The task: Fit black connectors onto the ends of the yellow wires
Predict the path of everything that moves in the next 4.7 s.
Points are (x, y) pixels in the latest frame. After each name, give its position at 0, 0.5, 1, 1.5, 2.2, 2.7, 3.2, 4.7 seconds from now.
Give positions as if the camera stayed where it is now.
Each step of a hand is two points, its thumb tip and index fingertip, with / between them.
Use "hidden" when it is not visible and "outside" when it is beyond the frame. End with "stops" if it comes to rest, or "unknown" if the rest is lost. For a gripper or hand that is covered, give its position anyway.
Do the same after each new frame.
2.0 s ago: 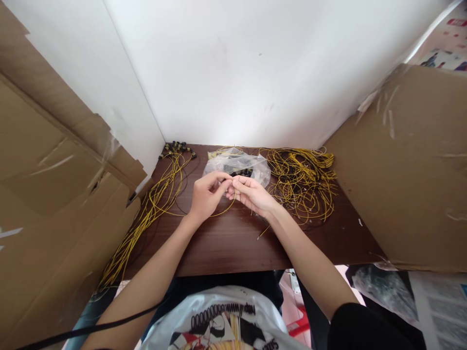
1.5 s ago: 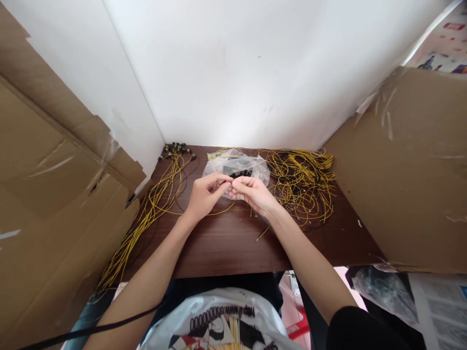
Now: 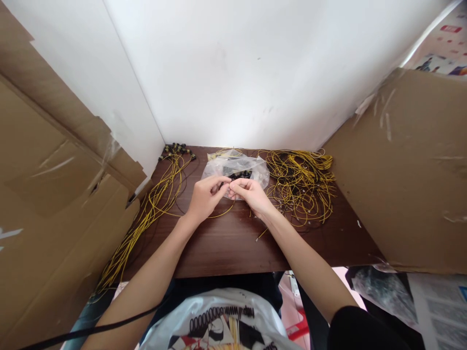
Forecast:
left hand: (228, 186)/(231, 184) (226, 185)/(229, 186) (226, 185)/(229, 186) (228, 183)/(228, 180) (224, 180)/(222, 177) (229, 183)/(225, 181) (230, 185)/(228, 183) (232, 186)/(230, 184)

